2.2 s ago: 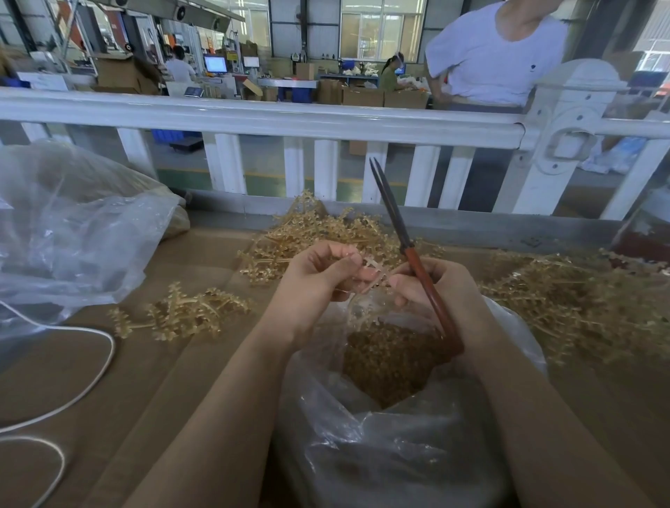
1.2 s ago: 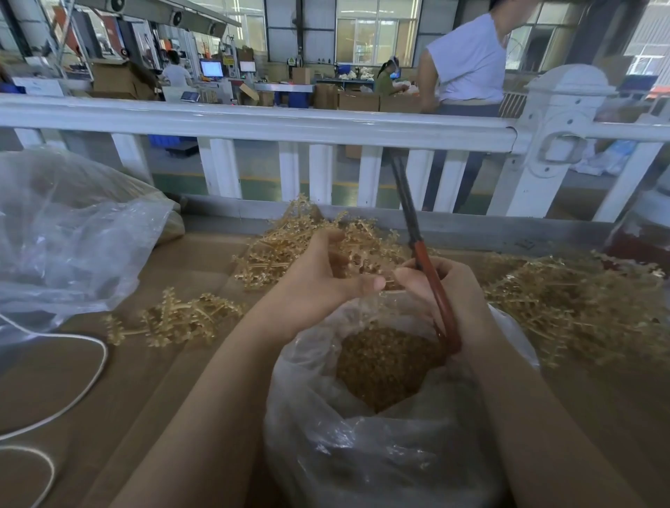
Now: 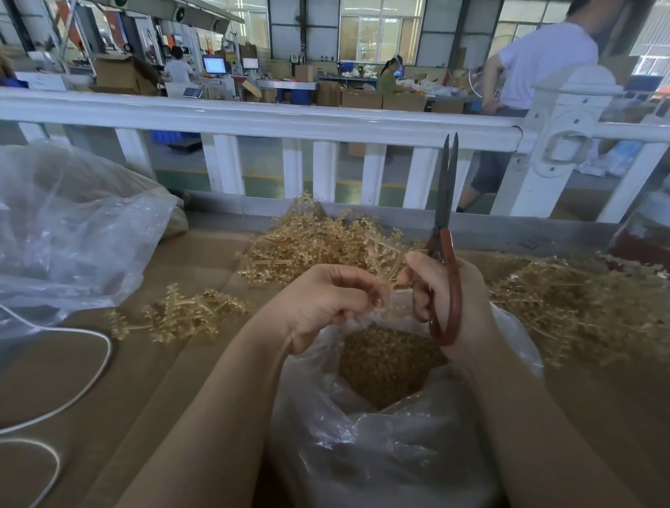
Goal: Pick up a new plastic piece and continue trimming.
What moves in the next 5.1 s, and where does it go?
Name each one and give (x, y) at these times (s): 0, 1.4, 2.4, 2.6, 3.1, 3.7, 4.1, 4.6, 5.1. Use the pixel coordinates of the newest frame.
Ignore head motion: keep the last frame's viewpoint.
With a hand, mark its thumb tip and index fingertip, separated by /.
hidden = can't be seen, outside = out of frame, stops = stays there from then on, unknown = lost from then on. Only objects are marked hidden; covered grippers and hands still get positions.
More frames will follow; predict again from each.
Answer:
red-handled scissors: (441, 237) (414, 239) (387, 280) stops
gold plastic sprig: (387, 267) (332, 239) (321, 222) (322, 224) (320, 223) (320, 223) (320, 224) (318, 222) (312, 224)
left hand: (364, 312)/(389, 298) (348, 267)/(340, 272) (341, 260)/(344, 266) (340, 259)/(342, 266) (337, 261)/(338, 270) (339, 268)/(337, 276) (337, 269)/(335, 274) (333, 255)/(341, 263) (326, 254)/(330, 262)
right hand: (408, 253)/(403, 265) (383, 273)/(395, 269) (360, 311)/(388, 287) (361, 312)/(389, 290) (362, 313)/(390, 293) (358, 313)/(386, 292) (358, 313)/(384, 294) (362, 312)/(389, 295) (366, 315)/(396, 305)

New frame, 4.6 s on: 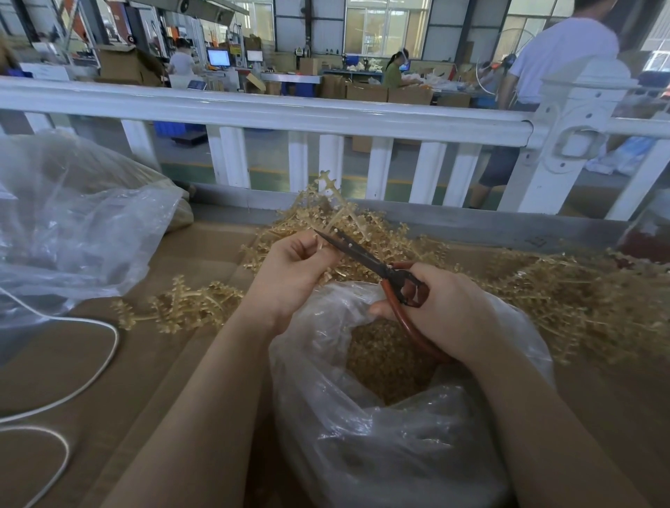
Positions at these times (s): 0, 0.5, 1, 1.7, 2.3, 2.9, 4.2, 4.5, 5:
gold plastic sprig: (327, 215) (320, 217) (331, 261) (340, 256) (342, 258) (345, 263) (353, 275) stops
left hand: (341, 249)/(349, 257) (333, 248)/(338, 255) (342, 261)/(353, 264) (344, 259)/(350, 254) (345, 256)/(348, 257) (343, 255)/(342, 257) (355, 258)/(361, 256) stops
right hand: (370, 306)/(396, 290) (374, 309)/(402, 299) (374, 304)/(402, 290) (372, 304)/(400, 288) (373, 300)/(403, 289) (376, 292)/(413, 292) (370, 289)/(404, 280) (371, 286)/(404, 281) (373, 293)/(397, 277)

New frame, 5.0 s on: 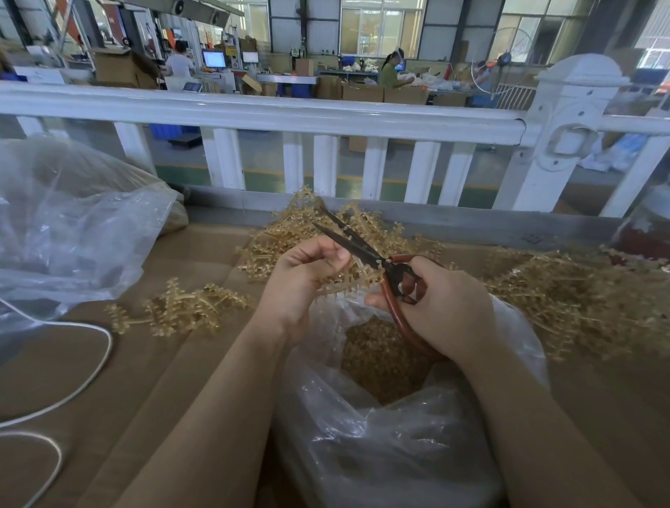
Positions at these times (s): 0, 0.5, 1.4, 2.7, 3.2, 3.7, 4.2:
red-handled scissors: (389, 269) (392, 267) (390, 273) (405, 244) (452, 223) (432, 230) (435, 230)
gold plastic sprig: (352, 273) (354, 273) (355, 274) (367, 286) (396, 250) (380, 252) (380, 253)
left hand: (350, 256)/(351, 257) (354, 259)/(352, 259) (344, 262)/(349, 255) (360, 272)/(364, 271) (387, 272)/(385, 289) (361, 267)/(365, 276) (358, 260)/(373, 273)
right hand: (367, 293)/(392, 277) (364, 291)/(399, 283) (367, 297)/(401, 291) (378, 271)/(390, 273) (417, 244)/(410, 254) (400, 251)/(401, 262) (405, 252)/(410, 274)

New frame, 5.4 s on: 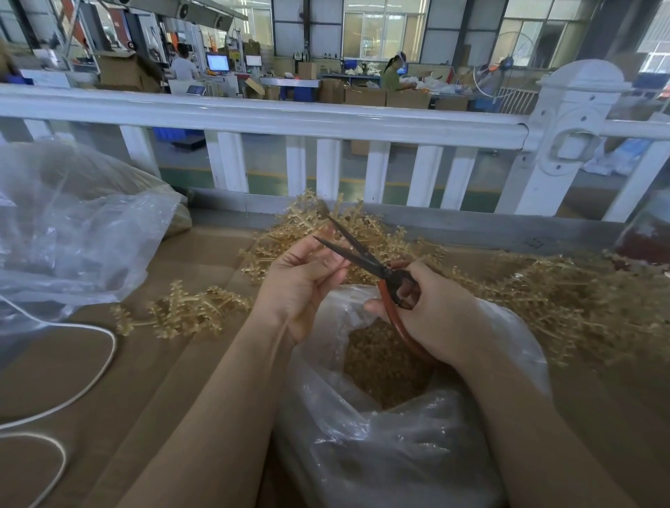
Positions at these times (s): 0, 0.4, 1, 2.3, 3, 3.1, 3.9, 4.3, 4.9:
red-handled scissors: (390, 277) (392, 275) (392, 276) (391, 277) (398, 251) (399, 249) (393, 271) (391, 273) (392, 277)
gold plastic sprig: (340, 241) (341, 239) (342, 239) (348, 243) (377, 264) (378, 264) (349, 273) (346, 266) (343, 259)
left hand: (344, 259)/(342, 237) (344, 257)/(339, 238) (349, 263)/(341, 251) (345, 267)/(348, 265) (382, 284)/(379, 275) (383, 284)/(382, 277) (346, 258)/(350, 265) (348, 259)/(349, 262) (344, 262)/(341, 257)
right hand: (363, 303)/(389, 284) (366, 298)/(399, 284) (366, 296)/(395, 278) (368, 299)/(397, 286) (371, 279)/(378, 279) (373, 279)/(378, 277) (363, 299)/(396, 275) (364, 299)/(402, 289) (367, 297)/(404, 290)

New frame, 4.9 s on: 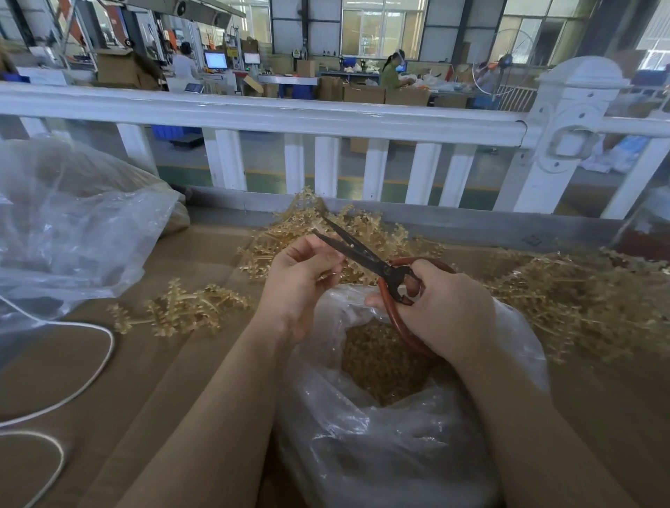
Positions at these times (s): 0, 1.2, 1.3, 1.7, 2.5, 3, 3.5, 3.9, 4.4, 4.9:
red-handled scissors: (390, 274) (390, 271) (390, 271) (391, 270) (393, 265) (403, 250) (400, 250) (396, 258) (390, 274) (390, 273)
gold plastic sprig: (341, 257) (351, 258) (352, 258) (357, 260) (364, 264) (374, 270) (373, 264) (362, 259) (356, 257) (355, 258)
left hand: (343, 260)/(340, 255) (350, 264)/(346, 256) (350, 262)/(347, 256) (353, 265)/(352, 259) (356, 268)/(355, 259) (360, 263)/(356, 257) (350, 257)/(352, 251) (347, 257)/(350, 246) (335, 260)/(349, 251) (334, 258)/(343, 260)
right hand: (365, 294)/(402, 287) (364, 290)/(403, 286) (364, 291)/(402, 286) (365, 289)/(397, 280) (372, 288)/(389, 294) (384, 274)/(389, 284) (387, 269)/(394, 288) (371, 280)/(394, 281) (362, 292)/(396, 278) (364, 292)/(400, 286)

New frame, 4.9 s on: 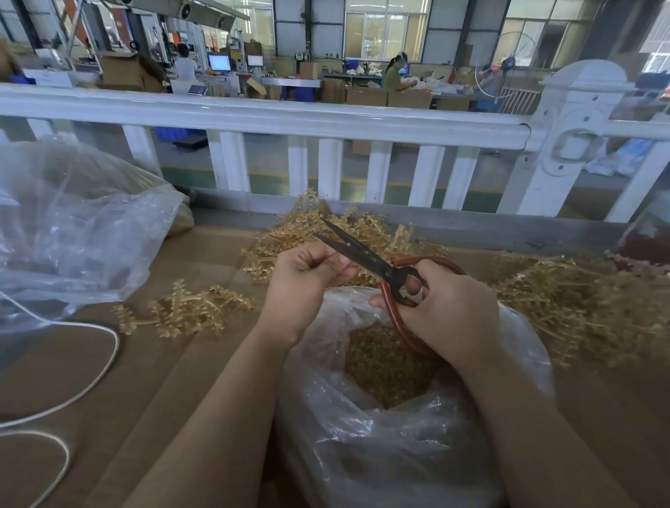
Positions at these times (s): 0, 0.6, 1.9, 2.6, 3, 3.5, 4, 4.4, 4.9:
red-handled scissors: (394, 275) (402, 268) (433, 233) (434, 229) (414, 250) (394, 278) stops
gold plastic sprig: (359, 260) (366, 259) (387, 264) (382, 267) (346, 252) (332, 252) stops
left hand: (338, 260)/(347, 262) (344, 255)/(354, 249) (374, 261)/(372, 247) (396, 296)/(390, 292) (362, 261)/(365, 266) (344, 259)/(349, 252) (345, 257)/(346, 258) (346, 262)/(349, 265) (345, 263)/(347, 264)
right hand: (368, 295)/(404, 289) (374, 285)/(399, 293) (393, 273)/(403, 265) (391, 269)/(403, 262) (385, 277)/(397, 269) (366, 308)/(389, 289) (372, 310)/(398, 293) (375, 312)/(402, 296) (373, 310)/(407, 303)

